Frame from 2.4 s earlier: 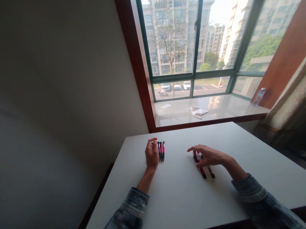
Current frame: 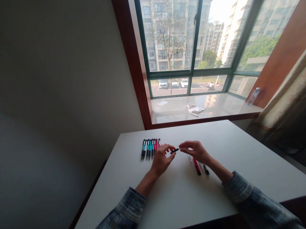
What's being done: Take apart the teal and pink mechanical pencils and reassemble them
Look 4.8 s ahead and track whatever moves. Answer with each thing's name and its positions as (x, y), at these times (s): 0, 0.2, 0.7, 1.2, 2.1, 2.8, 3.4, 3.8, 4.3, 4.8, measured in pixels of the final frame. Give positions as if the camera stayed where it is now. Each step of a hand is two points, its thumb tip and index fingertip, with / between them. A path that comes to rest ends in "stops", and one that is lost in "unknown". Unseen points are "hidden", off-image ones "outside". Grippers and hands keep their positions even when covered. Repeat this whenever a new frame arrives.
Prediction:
black pencil grip section: (175, 151) (175, 151) (176, 151) (173, 150) (154, 137) (170, 144) stops
small metal pencil tip: (180, 148) (180, 149) (181, 150) hidden hidden (174, 142) (175, 145) stops
left hand: (175, 152)/(177, 152) (175, 152)/(177, 152) (176, 153)/(178, 152) (174, 151)/(175, 150) (155, 139)/(155, 138) (171, 146)/(171, 144) stops
right hand: (180, 149)/(179, 148) (181, 149)/(179, 148) (180, 149)/(181, 152) (181, 149)/(181, 151) (166, 150)/(164, 152) (175, 143)/(175, 143) (175, 143)/(176, 148) (175, 145)/(176, 147) (175, 145)/(176, 149) (175, 145)/(176, 150)

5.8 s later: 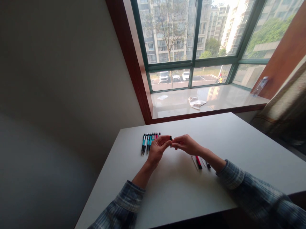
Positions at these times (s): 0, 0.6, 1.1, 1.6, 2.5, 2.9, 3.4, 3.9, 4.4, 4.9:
pink pencil barrel: (198, 162) (198, 162) (175, 156) (171, 152) (172, 155) (170, 157) (170, 157) (165, 150) (168, 156) (168, 158)
black pencil grip section: (171, 138) (166, 136) (172, 139) (169, 138) (172, 141) (173, 143) (174, 144) (167, 137) (172, 142) (172, 145)
thin white refill tube: (194, 162) (194, 162) (194, 162) (194, 162) (194, 162) (194, 162) (194, 162) (185, 160) (187, 140) (175, 140)
left hand: (172, 141)/(170, 137) (171, 141)/(168, 136) (175, 145)/(176, 142) (173, 143)/(172, 141) (176, 146)/(175, 143) (177, 148)/(177, 145) (177, 148)/(176, 144) (171, 142)/(169, 139) (175, 147)/(174, 142) (176, 149)/(176, 145)
right hand: (171, 145)/(173, 148) (203, 174)/(189, 148) (179, 165)/(171, 140) (192, 155)/(191, 151) (184, 137)/(179, 136) (177, 143)/(176, 142) (178, 144)/(177, 141) (192, 162)/(192, 166) (185, 144)/(185, 143) (177, 145)/(178, 141)

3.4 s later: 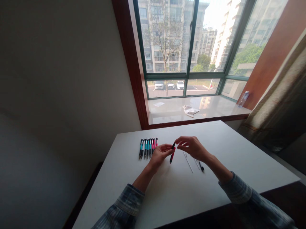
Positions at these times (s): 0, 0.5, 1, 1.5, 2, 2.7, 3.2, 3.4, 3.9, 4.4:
pink pencil barrel: (172, 155) (168, 150) (170, 154) (171, 155) (170, 150) (172, 158) (174, 157) stops
black pencil grip section: (173, 146) (167, 141) (171, 145) (172, 147) (168, 142) (174, 146) stops
thin white refill tube: (188, 162) (182, 162) (185, 143) (175, 143) (170, 139) (177, 142) stops
left hand: (176, 150)/(175, 147) (170, 145)/(168, 143) (174, 150)/(173, 145) (176, 151)/(175, 148) (171, 147)/(170, 144) (177, 151)/(175, 149) stops
right hand: (177, 146)/(176, 144) (189, 165)/(189, 168) (183, 146)/(183, 146) (177, 147)/(177, 144) (186, 155)/(186, 157) (182, 136)/(182, 135) (181, 137)/(181, 134) (181, 136)/(181, 133) (182, 136)/(182, 132) (179, 143)/(176, 139)

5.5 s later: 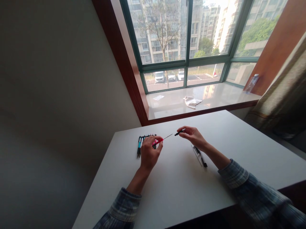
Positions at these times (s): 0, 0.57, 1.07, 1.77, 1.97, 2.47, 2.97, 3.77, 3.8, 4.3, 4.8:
pink pencil barrel: (157, 142) (161, 144) (164, 145) (164, 145) (164, 146) (165, 145) (165, 146) (165, 144) (165, 144) (165, 145) (162, 144)
black pencil grip section: (180, 132) (175, 136) (172, 141) stops
left hand: (162, 142)/(163, 141) (164, 143)/(166, 142) (168, 145)/(169, 144) (168, 145)/(170, 145) (168, 145)/(169, 144) (169, 145)/(170, 145) (169, 145)/(171, 146) (169, 145)/(171, 143) (170, 145)/(171, 144) (170, 145)/(171, 144) (151, 137)/(154, 127)
right hand: (179, 134)/(177, 132) (178, 137)/(174, 135) (175, 141)/(175, 140) (175, 138)/(177, 144) (175, 142)/(174, 141) (175, 143)/(175, 142) (174, 143)/(176, 144) (174, 142)/(175, 142) (174, 142)/(175, 142) (174, 142)/(177, 143) (174, 139)/(175, 143)

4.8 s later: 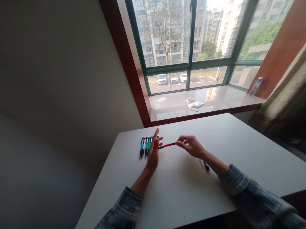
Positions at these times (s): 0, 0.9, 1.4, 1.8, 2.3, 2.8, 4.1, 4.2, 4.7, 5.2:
pink pencil barrel: (165, 146) (163, 151) (162, 155) (168, 149) (168, 149) (159, 146) (157, 145) (157, 145) hidden hidden
black pencil grip section: (174, 144) (171, 155) (170, 163) (173, 160) (171, 160) (160, 155) (158, 154) (158, 154) hidden hidden
black pencil grip section: hidden hidden hidden hidden hidden (198, 154) (198, 154) (198, 154) (176, 154) (171, 148)
left hand: (155, 139)/(158, 129) (162, 139)/(161, 139) (161, 138)/(162, 139) (148, 136)/(152, 135) (147, 142)/(149, 139) (146, 143)/(147, 141) (149, 143)/(151, 142) (149, 144)/(151, 142) (175, 155)/(173, 148) (172, 153)/(170, 150)
right hand: (177, 141)/(178, 145) (173, 161)/(175, 157) (174, 175)/(165, 164) (173, 168)/(170, 160) (172, 167)/(168, 164) (163, 158)/(159, 157) (201, 160)/(192, 150) (200, 159)/(192, 149) (178, 160)/(171, 150) (191, 148)/(189, 144)

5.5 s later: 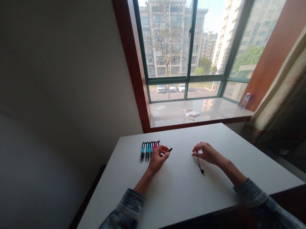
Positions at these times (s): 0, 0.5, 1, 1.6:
small metal pencil tip: (192, 154) (177, 147) (175, 148) (175, 149)
right hand: (193, 154)/(193, 154) (178, 146)/(177, 146) (176, 149)/(175, 148) (176, 150)/(174, 149)

